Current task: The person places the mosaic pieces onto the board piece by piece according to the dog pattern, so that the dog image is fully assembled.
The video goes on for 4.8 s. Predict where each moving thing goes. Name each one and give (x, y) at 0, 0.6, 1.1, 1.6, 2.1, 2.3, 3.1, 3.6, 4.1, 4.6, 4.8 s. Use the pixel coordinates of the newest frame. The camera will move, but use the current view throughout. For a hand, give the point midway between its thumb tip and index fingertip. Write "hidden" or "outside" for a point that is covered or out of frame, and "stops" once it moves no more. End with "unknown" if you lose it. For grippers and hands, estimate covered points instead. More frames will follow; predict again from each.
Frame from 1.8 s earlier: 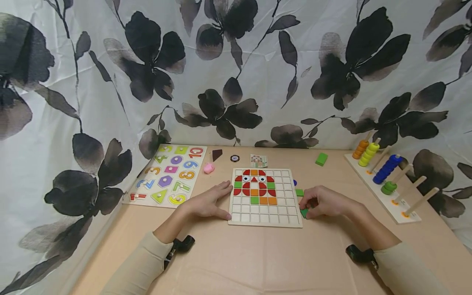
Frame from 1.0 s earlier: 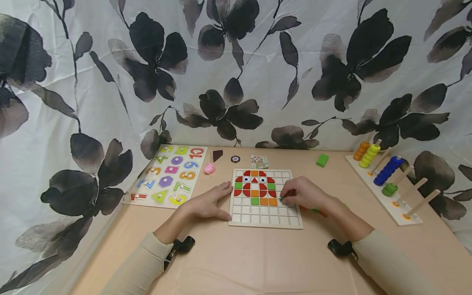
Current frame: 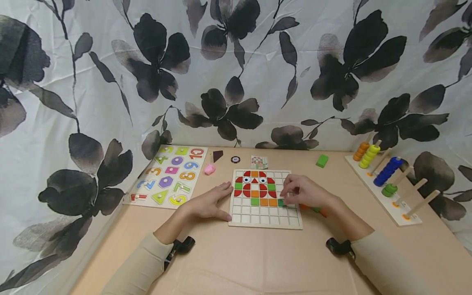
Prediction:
blue semicircle tile: hidden (296, 184) (297, 185) (290, 202) stops
light green square tile: (344, 209) (344, 209) (344, 209) (344, 209) (344, 209) (344, 209) (344, 209) (344, 209) (341, 206) (334, 200) (316, 190)
right hand: (282, 199) (295, 183) (295, 185) (289, 201) (288, 207) (288, 207) (295, 192) (332, 199) (339, 207) (331, 201) (315, 192)

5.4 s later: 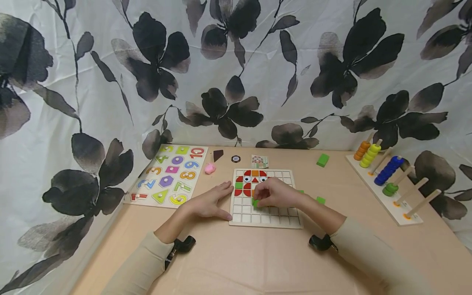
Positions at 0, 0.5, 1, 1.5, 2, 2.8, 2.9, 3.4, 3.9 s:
orange square tile: (325, 211) (325, 211) (325, 211) (325, 211) (325, 211) (311, 190) (302, 190) (264, 205) (265, 209)
right hand: (255, 205) (250, 211) (255, 205) (306, 191) (320, 208) (309, 193) (300, 191) (263, 205) (261, 210)

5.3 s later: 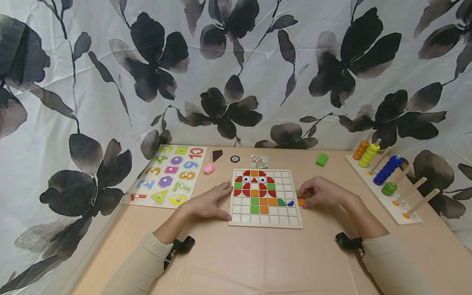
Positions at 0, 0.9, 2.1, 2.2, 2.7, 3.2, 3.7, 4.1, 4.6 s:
orange square tile: (302, 202) (284, 198) (273, 209) stops
light green square tile: (320, 194) (320, 194) (320, 194) (320, 194) (320, 194) (321, 191) (305, 183) (287, 199) (283, 209)
right hand: (301, 203) (284, 198) (270, 211) (270, 211) (295, 184) (318, 192) (306, 182) (286, 197) (280, 209)

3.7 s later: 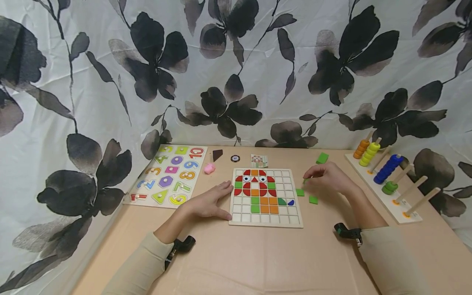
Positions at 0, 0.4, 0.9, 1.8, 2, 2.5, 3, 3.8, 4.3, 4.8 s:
light green square tile: (305, 182) (288, 198) (284, 208) stops
light green square tile: (313, 200) (313, 200) (313, 200) (313, 200) (313, 200) (314, 196) (301, 183) (256, 215) stops
right hand: (306, 181) (286, 196) (280, 208) (290, 192) (302, 194) (312, 198) (302, 182) (253, 215) (250, 219) (270, 193)

